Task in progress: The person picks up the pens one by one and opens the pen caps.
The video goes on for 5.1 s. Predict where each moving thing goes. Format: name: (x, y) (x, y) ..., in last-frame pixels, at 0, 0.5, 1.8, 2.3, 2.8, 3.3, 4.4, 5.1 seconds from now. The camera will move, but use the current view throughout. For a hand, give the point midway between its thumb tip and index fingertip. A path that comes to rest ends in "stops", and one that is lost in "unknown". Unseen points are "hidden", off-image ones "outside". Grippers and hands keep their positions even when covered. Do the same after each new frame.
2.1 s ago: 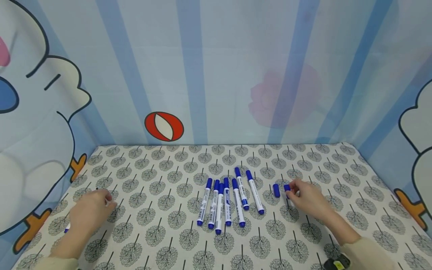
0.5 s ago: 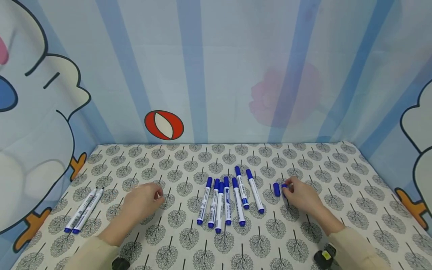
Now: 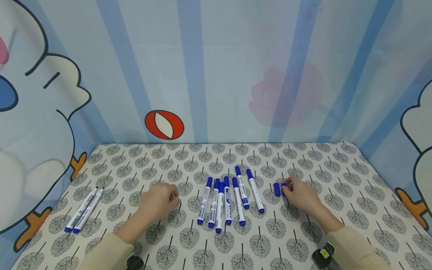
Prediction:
white marker with blue end: (205, 202) (205, 202) (205, 201) (204, 197) (202, 196) (196, 191) (209, 179) (222, 184)
blue marker cap: (209, 182) (209, 182) (209, 181) (211, 182) (210, 184) (208, 180) (224, 174) (238, 182)
left hand: (181, 195) (187, 195) (207, 193) (205, 196) (201, 195) (195, 191) (206, 178) (217, 181)
right hand: (279, 182) (279, 180) (270, 174) (267, 174) (266, 176) (266, 176) (259, 177) (246, 179)

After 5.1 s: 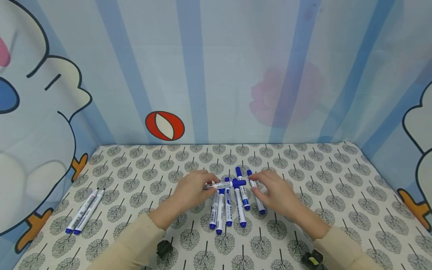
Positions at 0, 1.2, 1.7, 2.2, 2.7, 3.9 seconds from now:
white marker with blue end: (222, 185) (231, 191) (231, 192) (209, 182) (204, 181) (183, 184)
blue marker cap: (239, 183) (250, 191) (249, 191) (269, 183) (268, 183) (273, 181)
left hand: (217, 182) (225, 189) (225, 190) (206, 181) (200, 179) (180, 184)
right hand: (247, 180) (241, 187) (241, 188) (261, 184) (262, 180) (266, 179)

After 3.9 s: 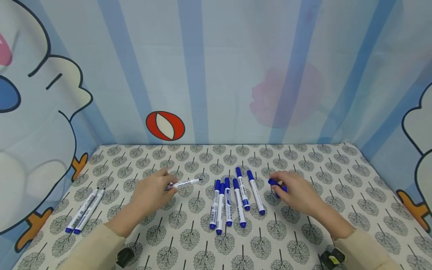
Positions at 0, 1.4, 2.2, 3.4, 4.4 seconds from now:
white marker with blue end: (183, 184) (149, 184) (128, 190) (103, 202) (102, 203)
blue marker cap: (273, 181) (282, 183) (286, 183) stops
left hand: (180, 183) (151, 185) (132, 193) (108, 207) (109, 208)
right hand: (266, 179) (275, 180) (279, 181) stops

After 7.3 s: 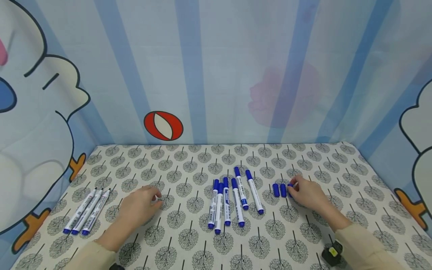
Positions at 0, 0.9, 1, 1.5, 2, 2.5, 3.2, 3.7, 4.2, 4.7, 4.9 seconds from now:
white marker with blue end: (214, 204) (214, 204) (214, 204) (214, 204) (214, 204) (214, 204) (214, 204) (216, 203) (213, 200) (208, 196) (206, 194)
left hand: (166, 196) (176, 197) (179, 196) (191, 196) (204, 194) (212, 193) (212, 194) (215, 196) (213, 196) (205, 195) (203, 193)
right hand: (284, 183) (283, 183) (284, 182) (285, 180) (283, 177) (277, 176) (268, 180) (266, 182) (263, 183) (260, 185) (259, 186)

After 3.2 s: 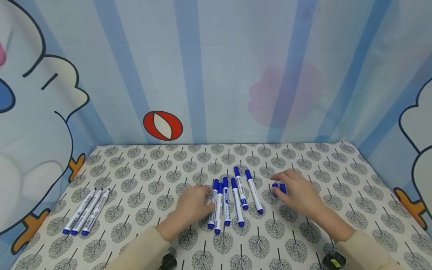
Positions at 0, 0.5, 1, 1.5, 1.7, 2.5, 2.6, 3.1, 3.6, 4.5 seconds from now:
white marker with blue end: (214, 204) (215, 203) (213, 200) (208, 196) (205, 194) (205, 187) (207, 187) (216, 188) (224, 189) (229, 191)
blue marker cap: (216, 184) (218, 185) (219, 185) (217, 185) (215, 185) (219, 182) (221, 182) (231, 185) (240, 187) (247, 190)
left hand: (212, 194) (215, 196) (212, 196) (205, 195) (203, 193) (203, 185) (204, 185) (212, 184) (220, 185) (226, 187)
right hand: (267, 180) (265, 182) (262, 183) (259, 185) (259, 185) (254, 184) (253, 184) (247, 183) (240, 183) (239, 187)

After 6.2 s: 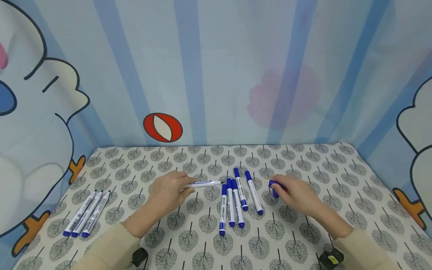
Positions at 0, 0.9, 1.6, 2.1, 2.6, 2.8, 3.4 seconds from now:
white marker with blue end: (203, 184) (188, 184) (171, 184) (160, 183) (149, 183) (146, 185) (134, 189)
blue marker cap: (273, 183) (273, 183) (277, 183) (280, 182) (282, 182) stops
left hand: (200, 183) (183, 182) (167, 186) (157, 186) (150, 186) (146, 187) (137, 195)
right hand: (262, 183) (267, 180) (271, 181) (273, 180) (275, 180) stops

